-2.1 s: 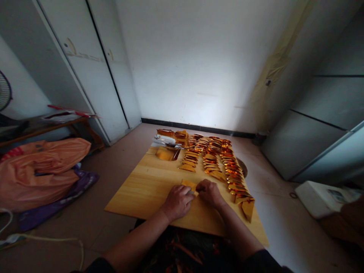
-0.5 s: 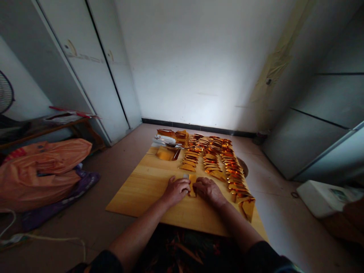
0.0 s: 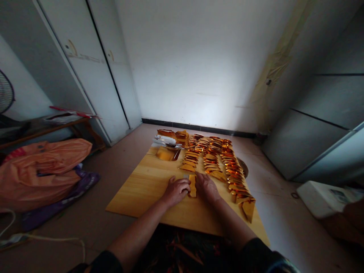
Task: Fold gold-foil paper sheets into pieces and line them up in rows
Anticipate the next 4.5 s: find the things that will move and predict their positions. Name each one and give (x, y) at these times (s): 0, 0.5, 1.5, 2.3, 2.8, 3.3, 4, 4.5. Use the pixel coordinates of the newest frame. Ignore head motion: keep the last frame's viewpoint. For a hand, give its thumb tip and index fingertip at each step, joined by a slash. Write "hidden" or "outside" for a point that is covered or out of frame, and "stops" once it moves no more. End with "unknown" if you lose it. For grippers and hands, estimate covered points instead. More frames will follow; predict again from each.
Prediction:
right hand: (198, 182)/(194, 173) (195, 183)/(192, 172) (194, 191)/(192, 191) (193, 190)/(193, 189) (194, 190)/(193, 189) (197, 188)/(194, 188) stops

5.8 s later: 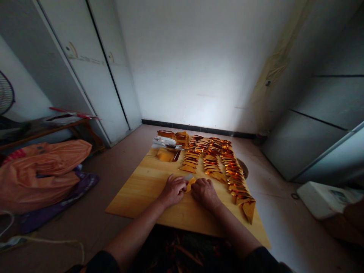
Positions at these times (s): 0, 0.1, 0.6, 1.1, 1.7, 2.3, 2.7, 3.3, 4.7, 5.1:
left hand: (180, 191)/(186, 192) (180, 191)/(186, 191) (181, 187)/(185, 188) (179, 188)/(182, 184) (179, 185)/(183, 183) (184, 192)/(185, 193) (183, 188)/(184, 190) (184, 188)/(185, 190) (181, 194)/(186, 192) (182, 194)/(186, 193)

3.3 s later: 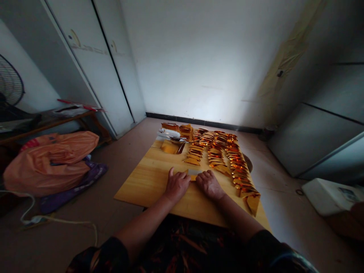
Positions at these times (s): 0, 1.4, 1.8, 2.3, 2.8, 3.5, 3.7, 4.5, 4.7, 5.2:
gold-foil paper sheet: (193, 175) (190, 176) (190, 177) (190, 177) (189, 177) (190, 177) (191, 177) (186, 180) stops
left hand: (188, 180)/(189, 182) (185, 185)/(190, 184) (186, 185)/(189, 184) (186, 185)/(193, 182) (187, 186)/(192, 183) (187, 186)/(192, 183) (187, 185)/(192, 184) (182, 182)/(181, 183) stops
right hand: (197, 180)/(198, 182) (197, 178)/(196, 180) (196, 178)/(197, 179) (196, 176)/(197, 176) (196, 177)/(197, 177) (199, 177)/(197, 175) (200, 176)/(196, 174) (191, 190)/(188, 185) (191, 189)/(187, 184) (188, 185)/(187, 187)

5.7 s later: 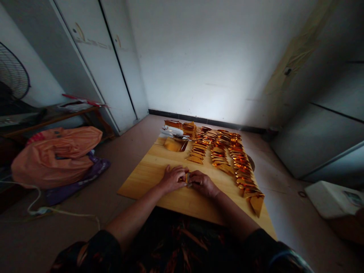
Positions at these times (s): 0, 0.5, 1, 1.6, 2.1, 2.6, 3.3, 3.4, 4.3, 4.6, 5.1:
left hand: (185, 183)/(185, 182) (185, 184)/(185, 182) (186, 184)/(187, 181) (186, 184)/(188, 181) (186, 184)/(188, 181) (186, 183)/(188, 181) (185, 183)/(188, 181) (185, 183)/(188, 181) (183, 181)/(188, 182) (185, 180)/(191, 178) (184, 178)/(187, 177)
right hand: (190, 184)/(188, 185) (190, 180)/(190, 182) (190, 180)/(191, 180) (194, 178)/(193, 180) (192, 184)/(188, 185) (191, 189)/(187, 187) (195, 187)/(190, 184) (193, 187)/(188, 183) (187, 189)/(188, 189) (195, 183)/(196, 187) (195, 183)/(196, 186)

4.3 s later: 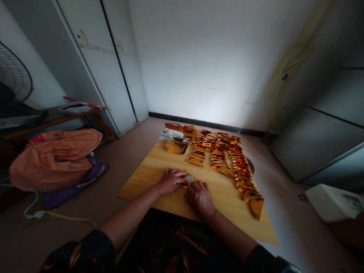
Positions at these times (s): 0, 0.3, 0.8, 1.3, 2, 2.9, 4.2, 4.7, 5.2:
gold-foil paper sheet: (189, 180) (192, 179) (191, 179) (190, 179) (192, 178) (193, 176) stops
left hand: (183, 184)/(188, 185) (185, 183)/(191, 181) (184, 181)/(187, 180) (185, 183)/(187, 181) (188, 181)/(188, 181) (187, 177)/(190, 173) (186, 172)/(188, 170) (186, 173)/(188, 173) (186, 173)/(188, 174)
right hand: (187, 192)/(188, 192) (195, 186)/(196, 190) (195, 186)/(196, 189) (194, 185)/(195, 187) (196, 181)/(198, 183) (198, 179)/(196, 182) stops

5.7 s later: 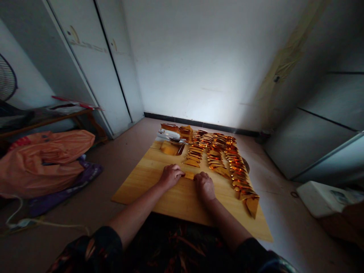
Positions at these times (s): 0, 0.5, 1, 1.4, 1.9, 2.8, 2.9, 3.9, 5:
left hand: (181, 174)/(184, 175) (185, 178)/(187, 180) (188, 180)/(191, 180) (188, 181)/(191, 180) (186, 181)/(190, 180) (186, 181)/(190, 181) (186, 182)/(190, 181) (179, 184)/(185, 183) (177, 184)/(183, 182)
right hand: (196, 179)/(194, 180) (199, 177)/(195, 179) (198, 178)/(196, 180) (198, 177)/(196, 179) (194, 178)/(196, 178) (201, 179)/(197, 179) (201, 178)/(197, 178) (199, 175)/(198, 176) (184, 178)/(187, 176)

